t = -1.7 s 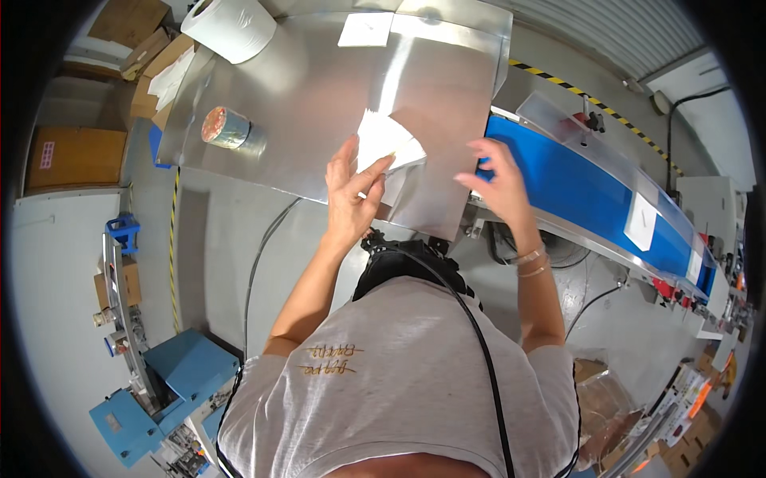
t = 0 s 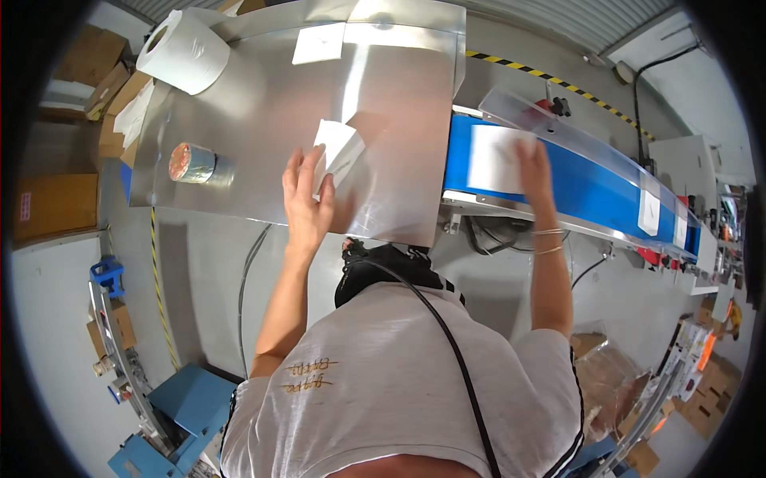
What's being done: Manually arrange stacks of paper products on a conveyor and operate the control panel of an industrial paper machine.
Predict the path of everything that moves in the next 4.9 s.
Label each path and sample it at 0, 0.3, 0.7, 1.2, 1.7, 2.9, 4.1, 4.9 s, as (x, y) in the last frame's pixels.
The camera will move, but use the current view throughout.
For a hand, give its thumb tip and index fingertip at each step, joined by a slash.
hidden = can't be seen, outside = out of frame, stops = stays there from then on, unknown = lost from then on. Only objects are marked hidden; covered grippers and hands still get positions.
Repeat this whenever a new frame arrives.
small stack of white napkins: (337, 151) (343, 147) (348, 146) (348, 145) (346, 152) (394, 162) (636, 208) (636, 208)
white napkin bundle: (500, 159) (597, 182) (617, 196) (617, 196) (617, 196) hidden hidden hidden
white napkin bundle: hidden hidden hidden hidden hidden (605, 200) (691, 250) hidden
left hand: (326, 177)/(323, 151) (331, 177)/(336, 154) (334, 179)/(344, 157) (333, 180)/(342, 156) (329, 185)/(334, 163) (358, 191)/(376, 181) (456, 185)/(461, 179) (467, 286)/(472, 286)
right hand: (517, 146)/(514, 143) (569, 158)/(588, 150) (366, 166)/(354, 143) (356, 164)/(350, 149) (365, 173)/(366, 138) (614, 191)/(624, 193) (607, 213)/(622, 213) (460, 337)/(464, 336)

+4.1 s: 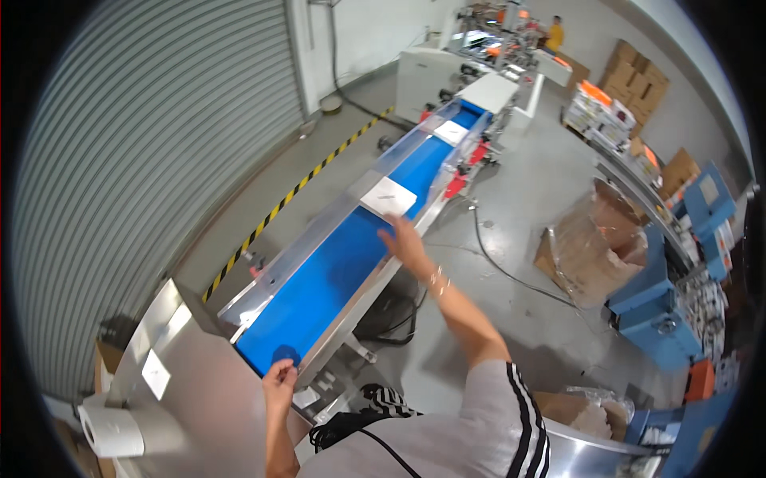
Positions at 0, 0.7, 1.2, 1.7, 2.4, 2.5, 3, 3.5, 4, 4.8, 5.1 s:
red can: hidden outside outside outside outside outside outside outside outside (618, 457) (618, 457)
left hand: (292, 370)/(290, 363) (367, 411)/(370, 406) outside unknown
right hand: (382, 233)/(389, 215) (424, 427)/(427, 421) outside outside outside outside outside outside outside outside outside

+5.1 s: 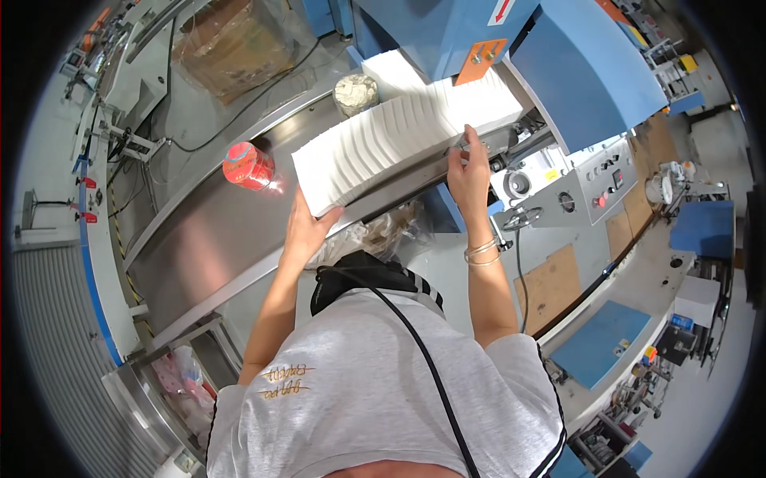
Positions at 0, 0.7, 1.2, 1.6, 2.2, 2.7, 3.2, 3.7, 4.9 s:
long stack of white napkins: (373, 146) (373, 146) (371, 146) (372, 143) (367, 148) (250, 218) (187, 219) (265, 183) (172, 249)
red can: (248, 165) (248, 165) (248, 165) (248, 165) (248, 165) (248, 165) (249, 160) (374, 149) (374, 149)
left hand: (339, 210)/(307, 175) (341, 207)/(301, 170) (341, 207)/(301, 172) (344, 206)/(305, 169) (334, 163)/(318, 160) (230, 236)/(235, 229) (181, 240)/(184, 234) (245, 197)/(246, 181) (180, 267)/(161, 247)
right hand: (455, 151)/(470, 129) (450, 153)/(460, 133) (448, 154)/(457, 135) (443, 148)/(451, 136) (421, 132)/(438, 128) (286, 221)/(330, 178) (204, 191)/(249, 165) (310, 156)/(341, 148) (201, 234)/(201, 188)

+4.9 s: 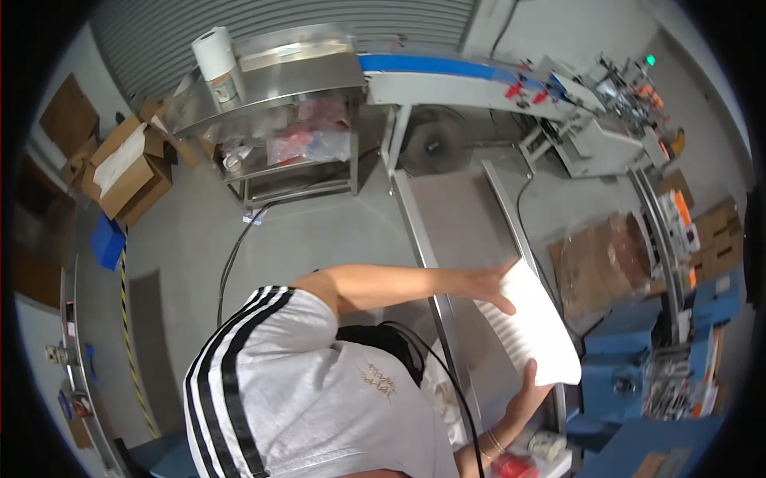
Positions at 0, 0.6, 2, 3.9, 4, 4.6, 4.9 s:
long stack of white napkins: (533, 323) (324, 88) (279, 82) (268, 69) (266, 71) stops
white napkin bundle: hidden hidden hidden (375, 63) (388, 62) (374, 6) (374, 6)
white napkin bundle: hidden hidden hidden hidden hidden (307, 12) (383, 61)
left hand: (510, 315)/(515, 262) (300, 100)/(292, 88) (312, 91)/(333, 96) (293, 78)/(292, 68) (294, 78)/(293, 69) (295, 76)/(290, 67) (288, 79)/(287, 70)
right hand: (533, 362)/(555, 352) (338, 89)/(355, 82) (249, 80)/(237, 80) (397, 71)/(399, 69) (404, 69)/(413, 68) (318, 81)/(313, 76) (398, 73)/(403, 74)

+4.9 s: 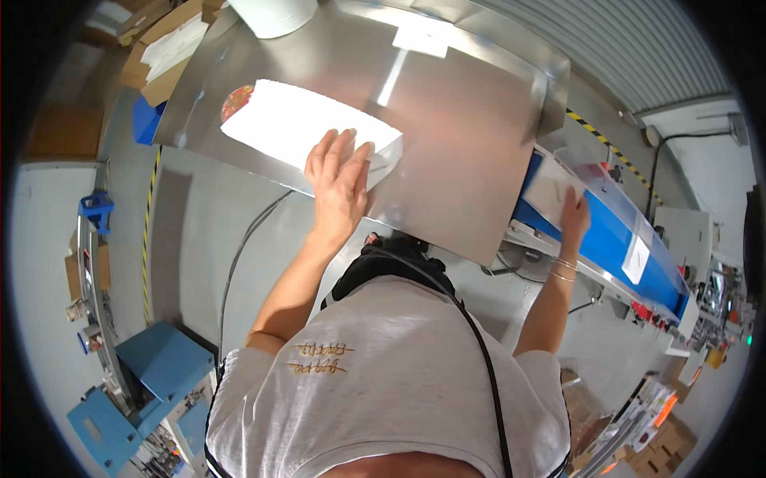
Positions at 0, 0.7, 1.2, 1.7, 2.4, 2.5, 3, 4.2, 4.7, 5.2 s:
long stack of white napkins: (311, 129) (306, 131) (305, 130) (302, 125) (294, 125) (295, 125) (298, 126) (290, 125) (288, 124) (276, 121)
white napkin bundle: (553, 191) (680, 297) (680, 297) (680, 297) (680, 297) (680, 297) hidden hidden hidden hidden
white napkin bundle: hidden (500, 168) (668, 283) (668, 283) (668, 283) (668, 283) (668, 283) hidden hidden hidden
white napkin bundle: hidden hidden hidden (386, 157) (568, 201) (568, 201) (568, 201) (568, 201) (568, 201) hidden
white napkin bundle: hidden hidden hidden hidden (372, 150) (372, 150) (516, 177) (653, 266) stops
white napkin bundle: hidden hidden hidden hidden hidden hidden hidden hidden (438, 156) (585, 214)
left hand: (362, 166)/(368, 147) (345, 162)/(349, 143) (351, 167)/(358, 149) (361, 171)/(364, 149) (342, 164)/(355, 148) (343, 165)/(356, 149) (323, 152)/(328, 133) (323, 153)/(328, 135) (305, 143)/(306, 124) (320, 152)/(324, 137)
right hand: (559, 191)/(566, 190) (518, 167)/(517, 171) (427, 161)/(430, 127) (397, 165)/(395, 136) (442, 163)/(447, 128) (425, 161)/(427, 126) (533, 170)/(535, 176) (511, 158)/(536, 142) (462, 145)/(463, 149) (427, 150)/(432, 120)

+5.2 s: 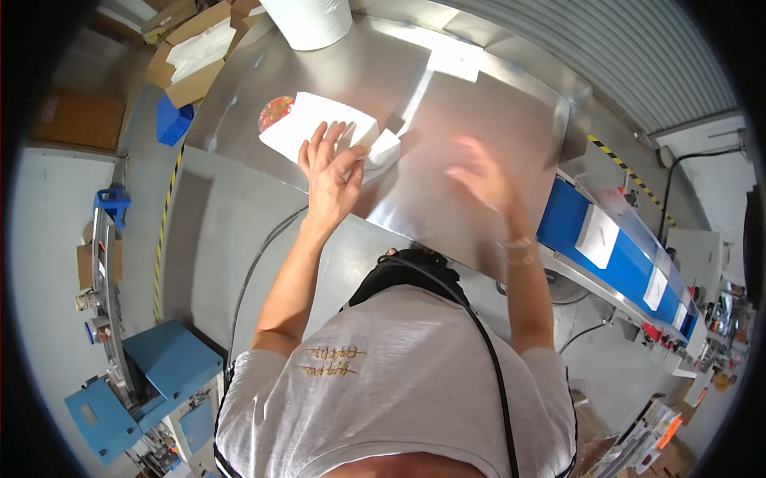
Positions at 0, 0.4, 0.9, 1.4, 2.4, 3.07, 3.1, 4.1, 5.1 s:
long stack of white napkins: (318, 131) (323, 132) (325, 131) (319, 130) (316, 125) (314, 122) (314, 121) (341, 131) (500, 204)
white napkin bundle: (383, 152) (450, 170) (665, 320) (665, 320) (665, 320) (665, 320) (665, 320) hidden hidden
white napkin bundle: hidden hidden hidden (446, 171) (630, 279) (630, 279) (630, 279) (630, 279) hidden
white napkin bundle: hidden hidden hidden hidden (411, 154) (575, 225) stops
white napkin bundle: hidden hidden hidden hidden hidden hidden hidden (500, 187) (657, 288)
left hand: (359, 165)/(364, 152) (339, 149)/(340, 129) (347, 158)/(353, 141) (329, 145)/(328, 125) (329, 140)/(327, 117) (340, 148)/(351, 132) (341, 148)/(351, 132) (329, 141)/(318, 113) (483, 228)/(498, 210)
right hand: (460, 171)/(466, 142) (466, 161)/(469, 159) (528, 174)/(549, 161) (459, 155)/(459, 155) (427, 145)/(428, 136) (418, 154)/(421, 121) (405, 151)/(405, 120) (488, 168)/(496, 167) (529, 220)/(535, 194)

